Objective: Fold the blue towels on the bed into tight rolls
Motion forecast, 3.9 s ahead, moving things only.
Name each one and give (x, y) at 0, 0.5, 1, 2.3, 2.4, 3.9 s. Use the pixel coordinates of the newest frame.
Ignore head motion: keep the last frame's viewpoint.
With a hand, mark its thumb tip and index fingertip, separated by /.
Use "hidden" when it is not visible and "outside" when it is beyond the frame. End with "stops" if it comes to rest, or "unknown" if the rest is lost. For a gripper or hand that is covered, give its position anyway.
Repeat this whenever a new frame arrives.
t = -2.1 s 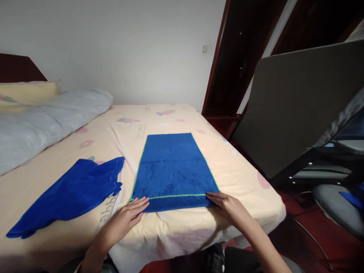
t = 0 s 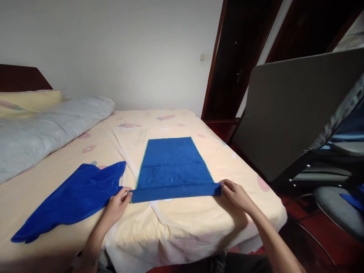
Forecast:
left hand: (131, 193)/(132, 193) (136, 192)/(134, 186) (135, 199)/(136, 196) (164, 208)/(171, 201) (160, 209)/(168, 201) (136, 211)/(144, 202)
right hand: (221, 184)/(218, 188) (216, 185)/(214, 179) (221, 189)/(219, 190) (181, 204)/(176, 197) (187, 203)/(181, 196) (219, 200)/(208, 192)

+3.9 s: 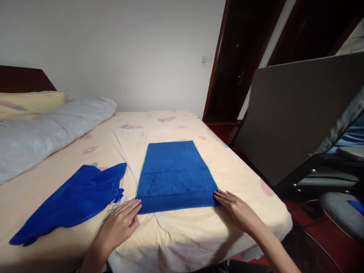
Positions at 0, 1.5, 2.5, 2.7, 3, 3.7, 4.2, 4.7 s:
blue towel with green trim: (175, 178) (175, 178) (174, 169) (174, 171) (175, 177) stops
left hand: (136, 214)/(144, 205) (134, 209)/(141, 206) (138, 184)/(135, 179) (135, 186)/(132, 181) (135, 199)/(134, 194) (131, 203)/(132, 204) (167, 210)/(173, 201) (150, 212)/(157, 204)
right hand: (221, 204)/(210, 196) (222, 201)/(209, 195) (215, 176)/(212, 174) (218, 178)/(217, 173) (217, 190)/(215, 182) (220, 195)/(219, 190) (178, 208)/(172, 199) (202, 205)/(193, 196)

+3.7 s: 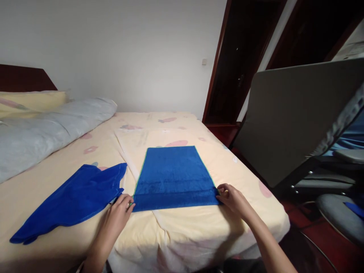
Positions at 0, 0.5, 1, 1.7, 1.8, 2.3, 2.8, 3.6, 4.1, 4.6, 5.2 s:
blue towel with green trim: (174, 179) (175, 179) (175, 179) (174, 179) (174, 179) (173, 173) (173, 170) (174, 177) stops
left hand: (131, 202)/(132, 203) (167, 210)/(173, 201) (150, 212)/(157, 204) (133, 210)/(143, 202) (131, 209)/(143, 201) (135, 192)/(137, 192) (139, 186)/(138, 186) (134, 194)/(133, 192) (136, 193)/(135, 189) (163, 204)/(172, 195) (143, 205)/(150, 197)
right hand: (219, 195)/(218, 190) (178, 208)/(172, 199) (202, 205)/(193, 197) (219, 205)/(208, 192) (223, 206)/(208, 192) (216, 185)/(211, 184) (212, 179)/(211, 173) (217, 188)/(216, 181) (217, 190)/(215, 182) (176, 202)/(170, 193) (210, 198)/(202, 188)

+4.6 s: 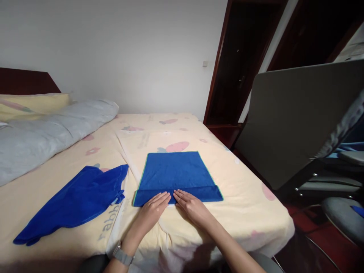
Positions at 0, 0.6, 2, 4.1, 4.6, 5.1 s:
blue towel with green trim: (176, 179) (176, 179) (176, 186) stops
left hand: (165, 206)/(174, 197) (144, 206)/(152, 199) (130, 212)/(140, 205) (139, 199)/(139, 196) (139, 202)/(141, 198) (164, 208)/(171, 196)
right hand: (178, 204)/(171, 195) (212, 200)/(204, 189) (225, 208)/(211, 196) (224, 191)/(222, 189) (223, 195)/(220, 193) (191, 206)/(185, 193)

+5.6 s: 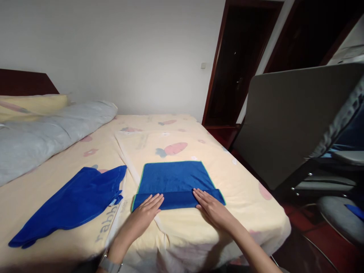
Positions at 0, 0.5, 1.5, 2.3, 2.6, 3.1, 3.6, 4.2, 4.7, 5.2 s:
blue towel with green trim: (176, 186) (176, 186) (175, 183) (175, 176) (175, 176) (174, 177) (175, 184) (176, 190) stops
left hand: (159, 211)/(168, 200) (143, 211)/(150, 207) (136, 198)/(139, 194) (142, 186)/(140, 188) (143, 183)/(139, 187) (139, 183)/(136, 186) (142, 187)/(136, 189) (135, 197)/(133, 200) (162, 210)/(168, 195) (153, 210)/(159, 198)
right hand: (199, 205)/(191, 193) (216, 204)/(208, 193) (219, 195)/(212, 191) (214, 182)/(211, 181) (211, 180)/(210, 179) (217, 180)/(212, 179) (215, 182)/(212, 184) (218, 189)/(215, 194) (185, 207)/(179, 193) (207, 203)/(201, 188)

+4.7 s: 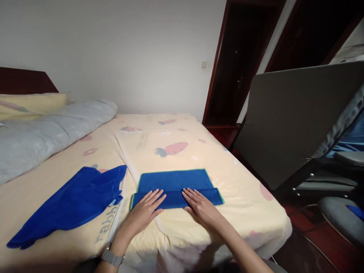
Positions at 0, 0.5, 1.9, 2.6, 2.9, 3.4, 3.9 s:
blue towel with green trim: (175, 190) (175, 190) (175, 190) (174, 185) (173, 180) (173, 180) (174, 183)
left hand: (162, 210)/(168, 195) (152, 211)/(159, 198) (152, 210)/(158, 195) (138, 196)/(141, 193) (140, 183)/(136, 179) (139, 184)/(138, 185) (138, 183)/(137, 183)
right hand: (185, 207)/(179, 193) (207, 203)/(201, 188) (203, 203)/(196, 189) (217, 189)/(210, 187) (211, 176)/(211, 175) (210, 179)/(208, 178) (214, 177)/(212, 178)

